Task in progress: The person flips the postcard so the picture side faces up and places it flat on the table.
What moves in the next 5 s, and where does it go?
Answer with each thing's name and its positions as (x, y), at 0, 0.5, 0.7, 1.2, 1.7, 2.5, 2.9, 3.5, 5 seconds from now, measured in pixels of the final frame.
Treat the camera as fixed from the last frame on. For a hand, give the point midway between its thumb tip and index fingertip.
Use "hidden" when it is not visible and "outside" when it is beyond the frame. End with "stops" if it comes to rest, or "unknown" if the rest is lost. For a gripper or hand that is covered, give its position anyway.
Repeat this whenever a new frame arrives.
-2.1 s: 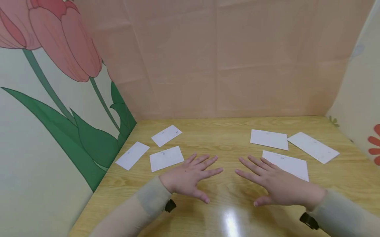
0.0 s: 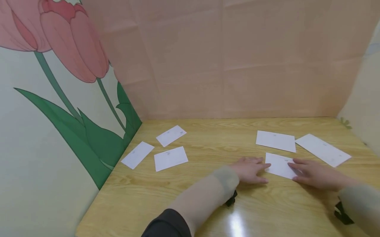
white postcard with black calligraphy: (287, 167) (276, 171) (270, 171) (255, 169) (239, 169) (230, 175) stops
left hand: (278, 174) (275, 173) (271, 173) (254, 169) (241, 171) (228, 177) (225, 178) (223, 176) (221, 174)
right hand: (298, 172) (286, 175) (281, 174) (265, 172) (252, 173) (244, 181) (249, 181) (247, 176) (249, 176)

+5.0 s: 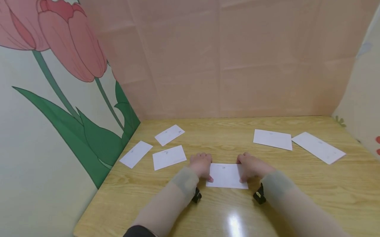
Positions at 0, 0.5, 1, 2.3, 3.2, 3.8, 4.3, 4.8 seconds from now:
white postcard with black calligraphy: (227, 175) (227, 175) (226, 172) (227, 159) (227, 156) (227, 158) (227, 160) (225, 161)
left hand: (219, 172) (219, 172) (220, 166) (217, 157) (217, 155) (215, 154) (218, 159) (216, 158)
right hand: (246, 174) (246, 173) (246, 170) (249, 155) (250, 157) (252, 160) stops

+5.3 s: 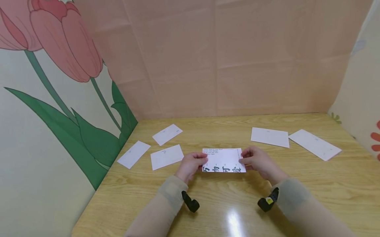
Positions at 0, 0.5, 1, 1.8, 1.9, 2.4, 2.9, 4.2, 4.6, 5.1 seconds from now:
white postcard with black calligraphy: (224, 160) (225, 162) (225, 165) (224, 166) (224, 166) (225, 166) (225, 172) (224, 173) (225, 171) (226, 166)
left hand: (215, 158) (216, 163) (215, 160) (215, 161) (215, 161) (215, 163) (217, 164) (230, 182) (229, 178) (227, 172)
right hand: (247, 158) (247, 159) (245, 158) (244, 160) (244, 160) (245, 162) (242, 168) (240, 190) (238, 198) (234, 192)

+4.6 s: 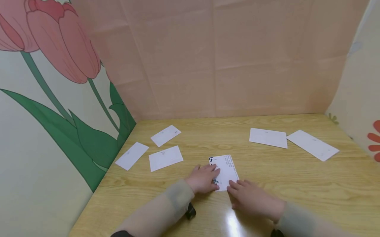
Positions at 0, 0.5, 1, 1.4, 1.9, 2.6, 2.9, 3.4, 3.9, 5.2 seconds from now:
white postcard with black calligraphy: (224, 172) (225, 167) (224, 153) (227, 142) (228, 136) (229, 131) stops
red postcard with white back: (166, 158) (166, 158) (166, 159) (167, 158) (179, 162) (212, 174) (220, 176) (224, 177) stops
left hand: (228, 179) (226, 173) (192, 165) (175, 166) (186, 172) (218, 187) (226, 190) (230, 191) (229, 192) (217, 174)
right hand: (236, 199) (233, 193) (233, 173) (234, 159) (236, 150) (237, 143) (237, 142) (238, 143) (238, 161) (241, 173)

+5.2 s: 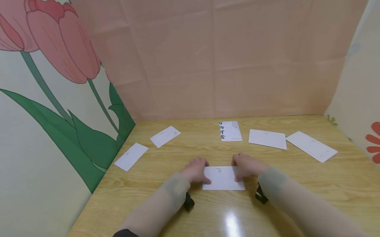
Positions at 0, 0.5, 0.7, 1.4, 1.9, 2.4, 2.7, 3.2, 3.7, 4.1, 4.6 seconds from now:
red postcard with white back: (223, 178) (223, 178) (223, 178) (223, 177) (223, 177) (223, 177) (223, 176) (222, 168) (222, 164) (221, 161) (221, 158)
left hand: (217, 174) (216, 174) (215, 174) (216, 173) (215, 173) (215, 173) (215, 170) (213, 160) (211, 161) (211, 160) (210, 156)
right hand: (241, 174) (241, 174) (241, 174) (241, 173) (241, 173) (241, 173) (241, 171) (242, 161) (244, 159) (245, 157) (245, 155)

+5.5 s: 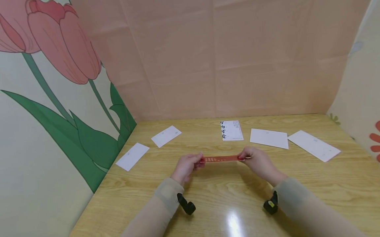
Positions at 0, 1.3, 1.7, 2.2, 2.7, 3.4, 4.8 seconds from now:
red postcard with white back: (221, 159) (220, 160) (220, 161) (221, 164) (221, 166) stops
left hand: (211, 156) (210, 160) (208, 157) (211, 159) (211, 161) (212, 163) (235, 189)
right hand: (248, 160) (243, 153) (243, 152) (241, 156) (241, 160) (240, 163) (245, 155)

